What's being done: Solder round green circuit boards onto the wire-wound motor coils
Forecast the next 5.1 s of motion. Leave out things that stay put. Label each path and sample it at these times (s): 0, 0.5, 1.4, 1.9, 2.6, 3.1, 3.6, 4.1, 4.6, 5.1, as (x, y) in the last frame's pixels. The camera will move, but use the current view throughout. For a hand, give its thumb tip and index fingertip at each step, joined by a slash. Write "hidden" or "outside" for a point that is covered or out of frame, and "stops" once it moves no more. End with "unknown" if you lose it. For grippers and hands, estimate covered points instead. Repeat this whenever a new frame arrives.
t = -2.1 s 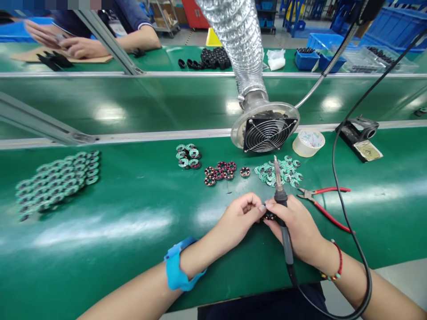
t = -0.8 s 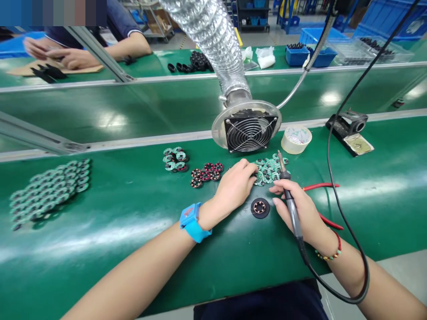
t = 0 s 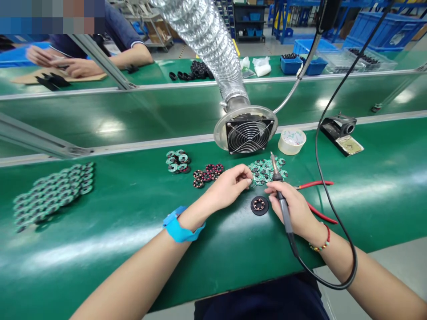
soldering iron: (283, 204) (277, 208) (273, 209) (275, 205) (271, 209) (277, 216) (306, 234) (300, 231) (295, 223) (273, 216)
round green circuit board: hidden (258, 198) (256, 209) (258, 204) stops
left hand: (250, 181)/(252, 182) (263, 202)/(258, 193) (251, 213)/(258, 207) (252, 205)/(253, 210) (253, 204)/(253, 209) (251, 204)/(253, 207) (250, 204)/(251, 208) (251, 203)/(251, 208) (250, 203)/(250, 208) (249, 207)/(250, 212)
right hand: (272, 198)/(265, 186) (258, 211)/(255, 193) (261, 216)/(258, 192) (263, 212)/(258, 188) (262, 203)/(252, 192) (268, 209)/(257, 195) (285, 234)/(286, 219) (278, 229)/(278, 216) (279, 224)/(281, 203) (261, 209)/(252, 191)

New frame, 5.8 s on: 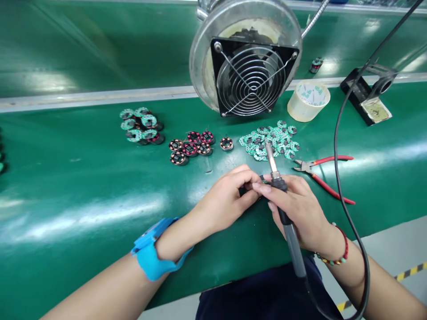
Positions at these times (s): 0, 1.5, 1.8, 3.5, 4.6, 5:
soldering iron: (285, 218) (333, 219) (336, 216) (313, 214) (329, 206) (285, 202)
right hand: (272, 207)/(256, 187) (303, 216)/(293, 196) (301, 214)/(298, 186) (284, 199)/(283, 171) (299, 200)/(302, 171) (267, 195)/(263, 172)

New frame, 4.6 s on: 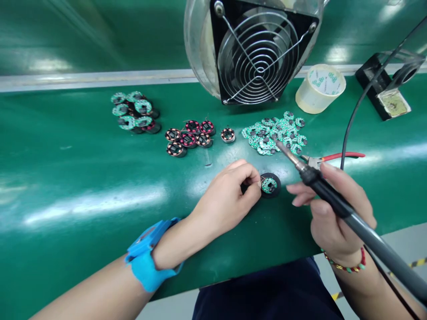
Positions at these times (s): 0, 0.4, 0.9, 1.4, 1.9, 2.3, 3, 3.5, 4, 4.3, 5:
soldering iron: (344, 210) (291, 201) (312, 201) (309, 205) (313, 217) (296, 212) (322, 201) (316, 200) (281, 210) (302, 218) (296, 208)
wire-wound motor coil: (268, 188) (265, 185) (263, 181) (259, 183) (266, 190) (267, 193) (110, 120) stops
round green circuit board: (269, 186) (270, 184) (282, 182) (281, 184) (278, 198) (272, 191) (110, 116) stops
wire-wound motor coil: (175, 149) (175, 149) (175, 149) (175, 149) (175, 149) (175, 149) (175, 149) (175, 144) (266, 193) (274, 204) (277, 194)
left hand: (253, 183)/(256, 191) (256, 185)/(259, 187) (273, 189)/(270, 187) (267, 189)/(269, 186) (280, 190)/(288, 180) (282, 191)/(290, 186) (106, 118)/(103, 111) (185, 150)/(177, 150) (270, 196)/(265, 174) (280, 196)/(269, 199) (265, 189)/(257, 204)
right hand: (308, 200)/(315, 168) (270, 192)/(268, 167) (283, 194)/(291, 166) (283, 194)/(289, 169) (285, 206)/(290, 189) (276, 201)/(270, 182) (291, 198)/(306, 172) (291, 196)/(293, 174) (265, 204)/(261, 183) (276, 212)/(281, 182) (275, 199)/(273, 179)

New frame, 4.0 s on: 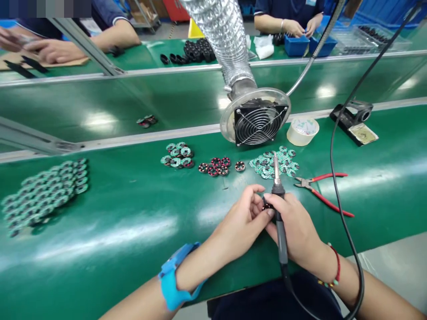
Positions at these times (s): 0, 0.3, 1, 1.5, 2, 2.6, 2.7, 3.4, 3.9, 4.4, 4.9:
soldering iron: (280, 218) (292, 220) (289, 215) (295, 205) (283, 207) (302, 199) (300, 201) (296, 209) (309, 195) (284, 211) (284, 207)
wire-wound motor coil: (268, 205) (273, 212) (275, 206) (282, 201) (271, 203) (274, 203) (274, 203) (273, 203) (272, 204) hidden hidden
round green circuit board: hidden hidden hidden hidden hidden hidden hidden (279, 201) (289, 192) (268, 208) (268, 203)
left hand: (271, 208)/(267, 193) (277, 206)/(271, 212) (268, 203)/(262, 216) (269, 205)/(261, 216) (251, 178)/(248, 186) (262, 171)/(264, 172) (261, 172)/(264, 173) (281, 203)/(276, 191) (271, 214)/(275, 199) (262, 210)/(266, 203) (259, 205)/(261, 208)
right hand: (268, 215)/(264, 198) (276, 220)/(275, 195) (275, 211)/(271, 194) (279, 204)/(278, 186) (271, 210)/(265, 191) (289, 195)/(285, 180) (289, 197)/(282, 183) (277, 210)/(276, 192) (289, 200)/(294, 176) (275, 215)/(266, 193) (275, 209)/(264, 190)

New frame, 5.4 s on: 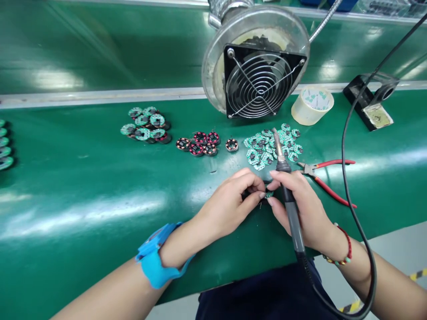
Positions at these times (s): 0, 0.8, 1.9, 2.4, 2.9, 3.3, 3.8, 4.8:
soldering iron: (289, 197) (283, 201) (336, 229) (335, 231) (305, 212) (290, 203) (287, 202) (324, 213)
right hand: (273, 199)/(267, 175) (270, 196)/(260, 180) (307, 229)/(301, 211) (308, 231)/(303, 211) unknown

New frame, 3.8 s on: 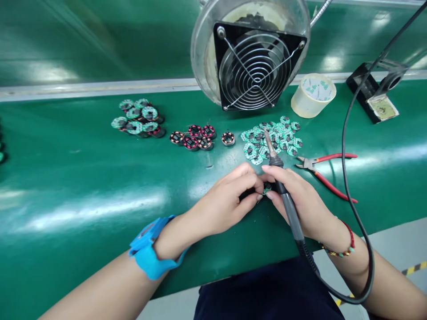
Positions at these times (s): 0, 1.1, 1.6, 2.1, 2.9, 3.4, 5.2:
soldering iron: (286, 197) (324, 208) (327, 206) (331, 204) (280, 195) (286, 212) hidden
right hand: (269, 192)/(260, 169) (294, 202)/(294, 172) unknown

